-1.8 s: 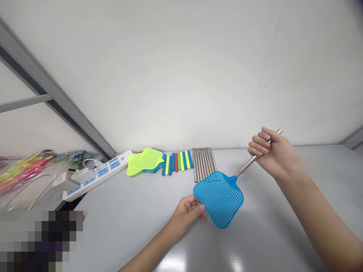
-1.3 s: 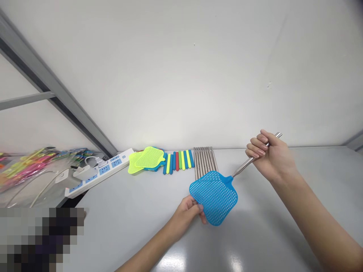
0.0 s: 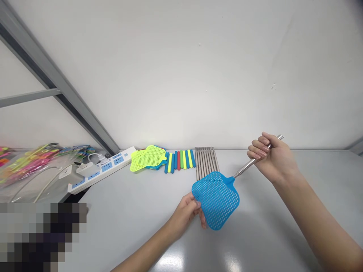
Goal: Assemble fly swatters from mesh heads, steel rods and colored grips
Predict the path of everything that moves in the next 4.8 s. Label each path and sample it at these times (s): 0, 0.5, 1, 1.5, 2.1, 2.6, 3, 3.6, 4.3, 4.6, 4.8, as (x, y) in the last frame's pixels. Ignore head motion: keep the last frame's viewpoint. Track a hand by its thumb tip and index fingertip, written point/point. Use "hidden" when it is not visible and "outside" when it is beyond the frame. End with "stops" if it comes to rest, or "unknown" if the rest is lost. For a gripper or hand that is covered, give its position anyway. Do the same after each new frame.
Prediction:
blue mesh swatter head: (216, 199) (216, 198) (218, 198) (216, 199) (200, 198) (201, 200) (199, 198) (193, 196) (201, 207) stops
steel rod: (258, 156) (262, 157) (265, 159) (263, 159) (245, 167) (245, 165) (242, 164) (227, 152) (257, 170) stops
left hand: (202, 203)/(205, 206) (202, 205)/(203, 207) (207, 205)/(209, 207) (204, 207)/(209, 212) (192, 193)/(203, 188) (192, 194)/(204, 187) (190, 191)/(202, 189) (190, 190)/(197, 189) (195, 196)/(206, 199) stops
right hand: (262, 134)/(270, 145) (267, 134)/(274, 145) (273, 135)/(277, 147) (270, 136)/(274, 148) (256, 143)/(259, 159) (256, 143)/(258, 162) (251, 142)/(252, 158) (232, 150)/(218, 147) (194, 157)/(192, 153) (191, 158)/(189, 155) (189, 161)/(189, 158)

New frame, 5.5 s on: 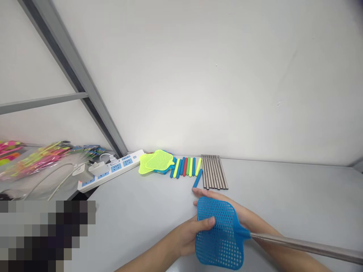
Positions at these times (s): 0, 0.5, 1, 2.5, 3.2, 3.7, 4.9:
blue mesh swatter head: (220, 233) (216, 226) (215, 227) (190, 190) (184, 186) (185, 188) (189, 191)
steel rod: (306, 246) (301, 224) (299, 234) (229, 161) (225, 170) (228, 176) (231, 184)
blue grip: (198, 178) (193, 188) hidden (246, 178) (259, 179) (261, 178) (266, 184)
left hand: (213, 219)/(226, 218) (211, 212)/(222, 217) (209, 213)/(220, 215) (191, 184)/(192, 180) (185, 179)/(187, 175) (188, 181)/(188, 176) (192, 183)/(192, 178)
right hand: (204, 192)/(194, 191) (191, 187)/(186, 190) (209, 196)/(204, 198) (261, 184)/(263, 180) (272, 182)/(271, 179) (273, 184)/(272, 179) (282, 183)/(279, 178)

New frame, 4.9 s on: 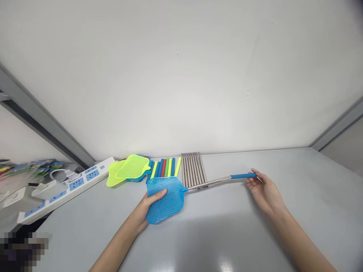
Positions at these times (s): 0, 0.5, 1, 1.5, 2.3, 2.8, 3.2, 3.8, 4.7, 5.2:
blue mesh swatter head: (166, 199) (166, 200) (166, 200) (167, 200) (166, 201) (166, 201) (167, 203) (170, 207) (172, 212) (172, 211)
steel rod: (209, 183) (209, 186) (211, 188) (211, 189) (212, 189) (211, 189) (215, 196) (220, 202) stops
blue grip: (243, 176) (238, 180) (236, 183) (234, 184) (234, 185) (233, 185) (241, 193) (246, 201) stops
left hand: (167, 191)/(170, 184) (168, 192)/(172, 186) (169, 192)/(171, 183) (169, 192)/(172, 185) (169, 193)/(172, 186) (168, 192)/(172, 185) (169, 194)/(174, 188) (172, 198)/(176, 192) (175, 201)/(179, 197) (174, 201)/(178, 197)
right hand: (256, 174)/(254, 169) (250, 176)/(247, 172) (246, 176)/(243, 174) (244, 178)/(240, 174) (242, 178)/(239, 175) (241, 178)/(238, 175) (244, 174)/(237, 177) (246, 173)/(237, 175) (243, 175)/(236, 174) (242, 175)/(235, 175)

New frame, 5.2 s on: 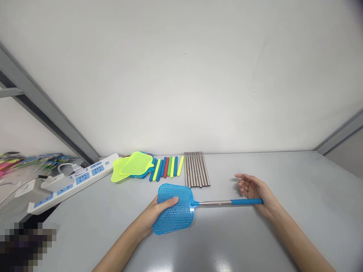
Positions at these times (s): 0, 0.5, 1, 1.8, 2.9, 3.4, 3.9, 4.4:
blue mesh swatter head: (175, 208) (175, 208) (175, 208) (175, 209) (174, 206) (170, 203) stops
steel rod: (223, 202) (223, 203) (223, 203) (221, 205) (221, 203) (217, 208) stops
blue grip: (247, 202) (247, 202) (246, 202) (243, 205) (242, 204) (241, 212) stops
left hand: (177, 198)/(180, 195) (178, 197)/(180, 195) (179, 198)/(181, 196) (179, 199)/(182, 198) (178, 195)/(182, 192) (169, 184)/(175, 189) (167, 183)/(172, 187) (165, 181)/(173, 187)
right hand: (245, 175)/(238, 176) (245, 176)/(238, 175) (244, 177)/(237, 177) (240, 179)/(234, 181) (240, 179)/(235, 180) (232, 192)/(221, 204) (231, 191)/(220, 201) (231, 190)/(220, 200)

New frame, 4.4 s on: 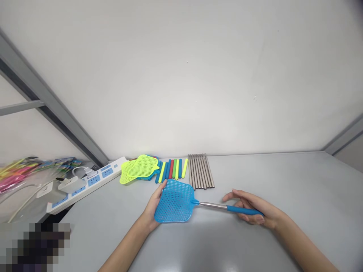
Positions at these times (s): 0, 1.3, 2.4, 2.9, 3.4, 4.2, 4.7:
blue mesh swatter head: (175, 202) (169, 191) (143, 198) (151, 186) (155, 193) (150, 191) (141, 189)
steel rod: (221, 206) (215, 204) (183, 228) (178, 222) (183, 229) (182, 227) (187, 211)
blue grip: (244, 211) (238, 213) (207, 250) (198, 249) (202, 255) (203, 251) (209, 223)
left hand: (171, 182)/(178, 188) (165, 183)/(171, 180) (179, 196)/(174, 215) (163, 194)/(172, 203) (166, 200)/(174, 214) (167, 200)/(174, 213) (162, 193)/(173, 196)
right hand: (235, 191)/(224, 201) (229, 194)/(222, 209) (204, 241)/(196, 253) (199, 240)/(209, 269) (200, 240)/(213, 271) (202, 237)/(214, 269) (210, 227)/(202, 229)

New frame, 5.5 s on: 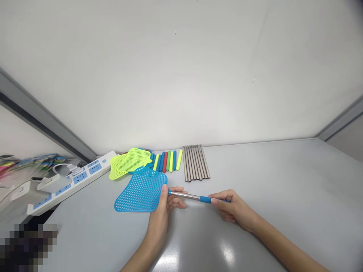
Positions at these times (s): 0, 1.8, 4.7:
blue mesh swatter head: (142, 190) (141, 197) (153, 191)
right hand: (212, 201)/(205, 203) (213, 203)/(216, 212) (213, 200)/(211, 207)

